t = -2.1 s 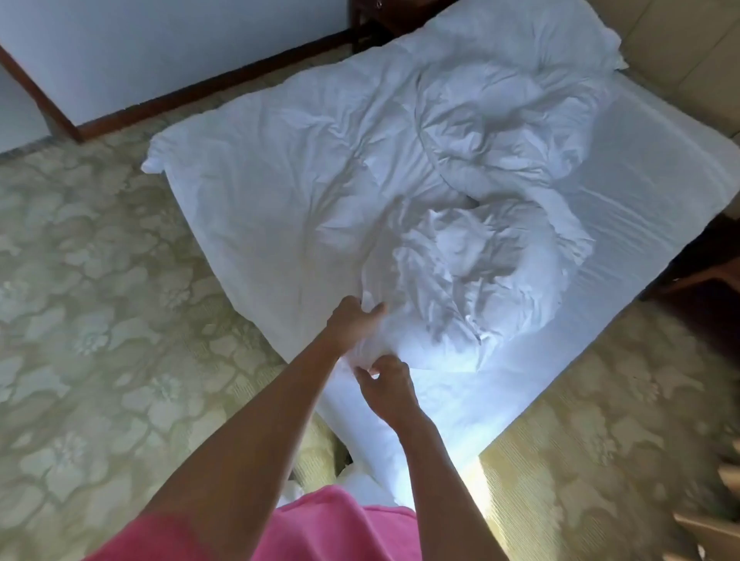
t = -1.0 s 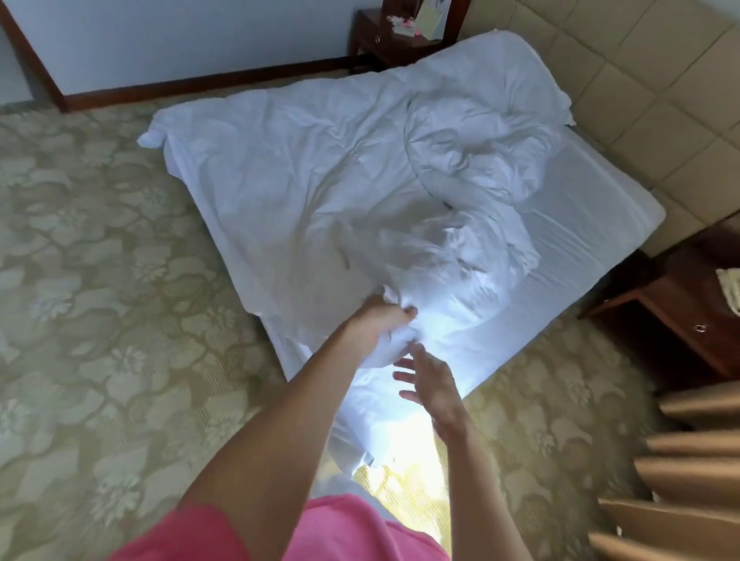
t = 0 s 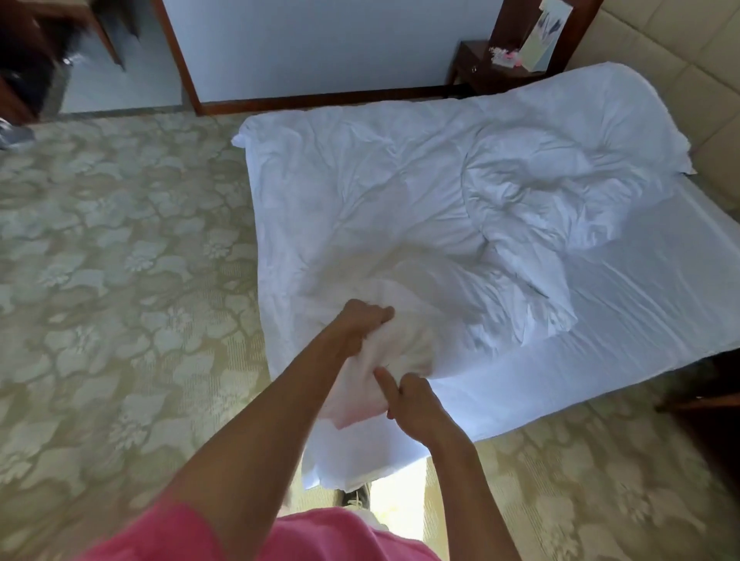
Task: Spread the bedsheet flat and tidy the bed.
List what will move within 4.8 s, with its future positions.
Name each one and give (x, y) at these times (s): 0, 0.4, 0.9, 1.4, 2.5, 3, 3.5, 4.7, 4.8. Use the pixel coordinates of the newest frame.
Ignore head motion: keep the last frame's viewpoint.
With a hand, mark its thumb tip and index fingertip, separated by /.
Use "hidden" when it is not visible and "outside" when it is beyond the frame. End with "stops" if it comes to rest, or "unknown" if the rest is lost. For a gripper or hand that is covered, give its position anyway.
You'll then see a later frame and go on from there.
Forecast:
white duvet: (445, 214) (471, 229) (470, 281) (474, 325) (601, 357) (662, 504) outside (456, 244) (456, 244)
left hand: (398, 310)/(383, 318) (415, 375)/(398, 400) (319, 462)/(321, 481) (465, 465)/(403, 414) outside outside outside (724, 555)/outside (716, 511)/(736, 533)
right hand: (377, 367)/(388, 409) (443, 353)/(456, 310) (441, 454)/(447, 469) (477, 532)/(452, 520) (523, 543)/(523, 486) outside outside outside outside

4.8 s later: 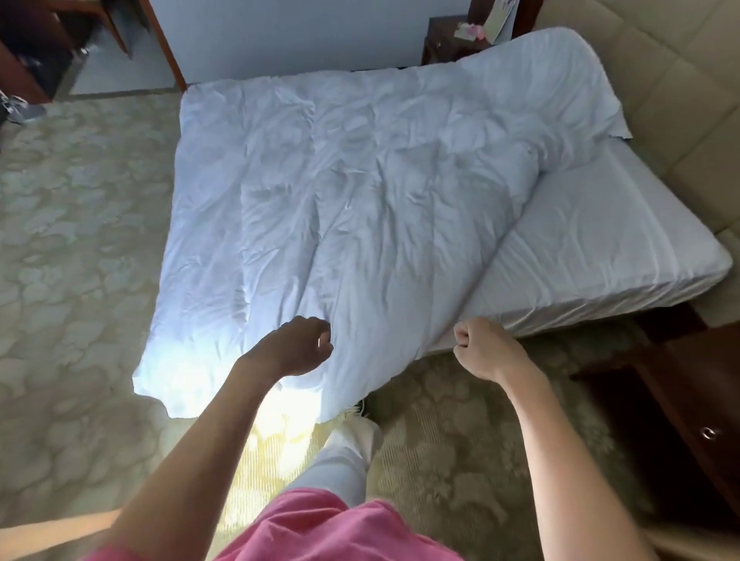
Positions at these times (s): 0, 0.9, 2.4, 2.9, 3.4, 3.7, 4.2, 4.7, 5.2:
white duvet: (364, 202) (364, 202) (355, 206) (362, 198) (394, 196) (414, 209) (460, 204) (487, 195) (481, 196)
left hand: (328, 344)/(321, 353) (410, 191)/(406, 193) (398, 249)/(369, 237) (438, 242)/(427, 253) (536, 269)/(505, 283) (616, 299)/(590, 308) (691, 332)/(661, 324) (722, 235)/(690, 259) outside/(724, 233)
right hand: (467, 345)/(473, 346) (479, 180)/(487, 176) (394, 238)/(384, 238) (442, 228)/(425, 220) (540, 257)/(527, 244) (630, 288)/(608, 268) (711, 319)/(689, 295) outside/(720, 293) outside

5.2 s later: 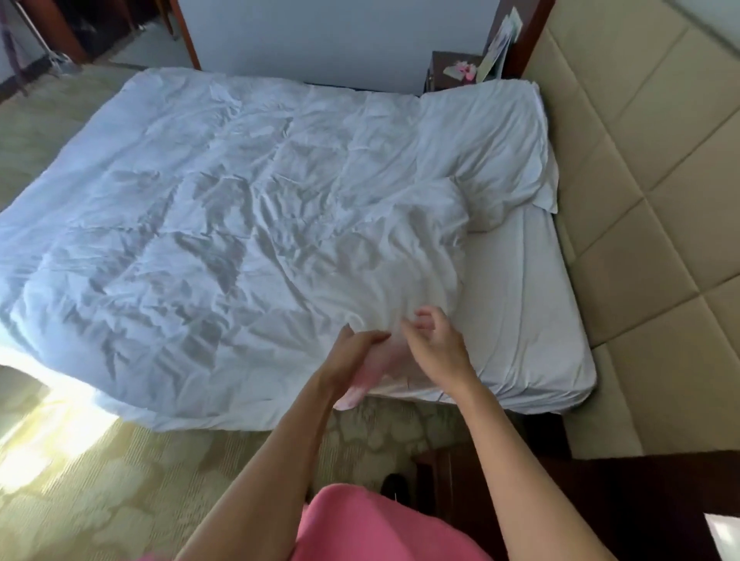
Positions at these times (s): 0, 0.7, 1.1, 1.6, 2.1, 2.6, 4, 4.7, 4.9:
white duvet: (272, 226) (262, 226) (268, 229) (286, 233) (292, 232) (293, 235) (345, 249) (523, 289) (495, 283)
left hand: (385, 334)/(379, 332) (381, 318)/(382, 357) (383, 291)/(395, 299) (437, 381)/(431, 390) (408, 292)/(407, 295) (490, 373)/(456, 367) (528, 410)/(514, 366) outside (717, 490)/(731, 467)
right hand: (398, 318)/(410, 311) (421, 335)/(420, 342) (416, 342)/(424, 346) (473, 330)/(465, 330) (453, 323)/(441, 331) (475, 315)/(472, 331) (540, 368)/(523, 383) outside outside

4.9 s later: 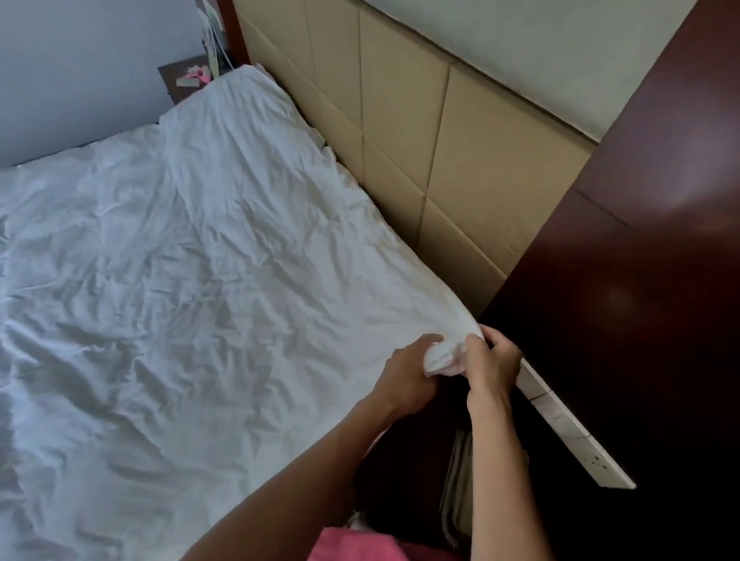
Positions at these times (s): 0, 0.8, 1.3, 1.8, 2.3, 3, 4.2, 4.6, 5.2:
white duvet: (162, 324) (120, 320) (79, 317) (15, 274) (12, 234) (130, 139) (175, 141) (135, 310) (135, 310)
left hand: (435, 373)/(443, 344) (330, 318)/(339, 323) (284, 325)/(280, 341) (162, 225)/(171, 224) (122, 125)/(141, 128) (205, 82)/(212, 88) (242, 131)/(239, 122) (235, 244)/(243, 238) (159, 282)/(173, 282)
right hand: (468, 344)/(464, 322) (365, 292)/(357, 291) (346, 224)/(334, 233) (300, 179)/(291, 183) (277, 107)/(275, 114) (314, 80)/(311, 93) (316, 104)/(316, 101) (314, 220)/(310, 223) (265, 226)/(262, 232)

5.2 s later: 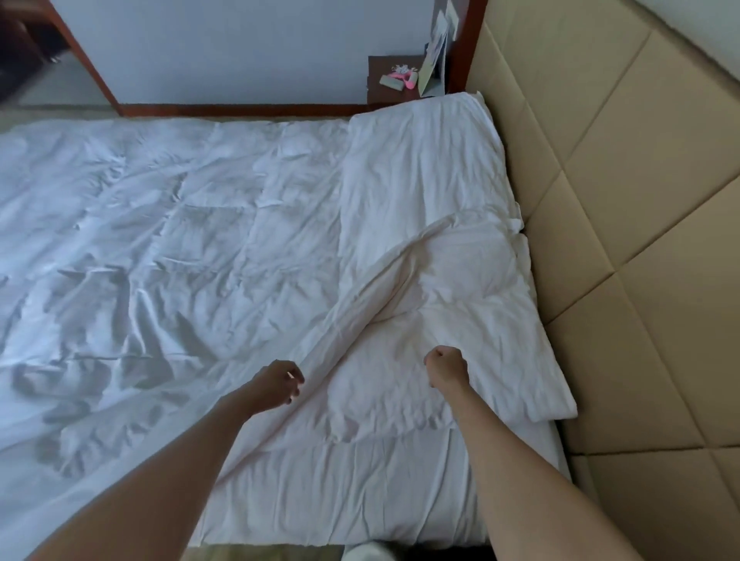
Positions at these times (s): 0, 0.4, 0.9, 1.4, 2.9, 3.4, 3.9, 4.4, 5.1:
white duvet: (243, 278) (243, 278) (243, 278) (243, 278) outside outside outside outside outside
left hand: (285, 382)/(299, 388) (126, 504)/(147, 503) (62, 537)/(81, 535) (122, 482)/(137, 481) outside outside outside outside outside
right hand: (436, 362)/(427, 368) (313, 434)/(298, 449) (244, 447)/(239, 451) (229, 413)/(265, 422) outside unknown

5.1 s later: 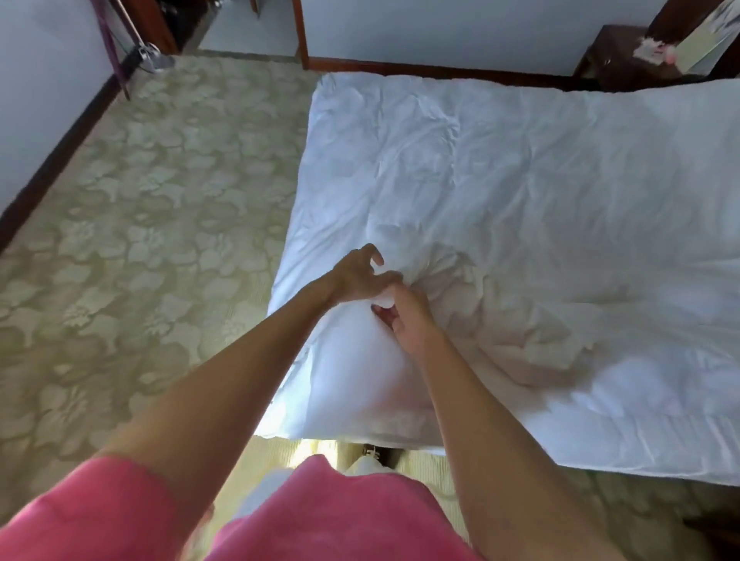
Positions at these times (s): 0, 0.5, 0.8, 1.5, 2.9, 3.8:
white duvet: (509, 243) (479, 217) (432, 193) (362, 178) (372, 99) (361, 48)
left hand: (402, 274)/(383, 267) (363, 273)/(355, 272) (346, 263)/(346, 266) (266, 299)/(263, 305) (263, 112)/(284, 116) (266, 77)/(282, 87)
right hand: (381, 282)/(375, 285) (375, 256)/(373, 263) (321, 294)/(327, 322) (237, 300)/(241, 280) (273, 212)/(281, 211) (257, 138)/(253, 136)

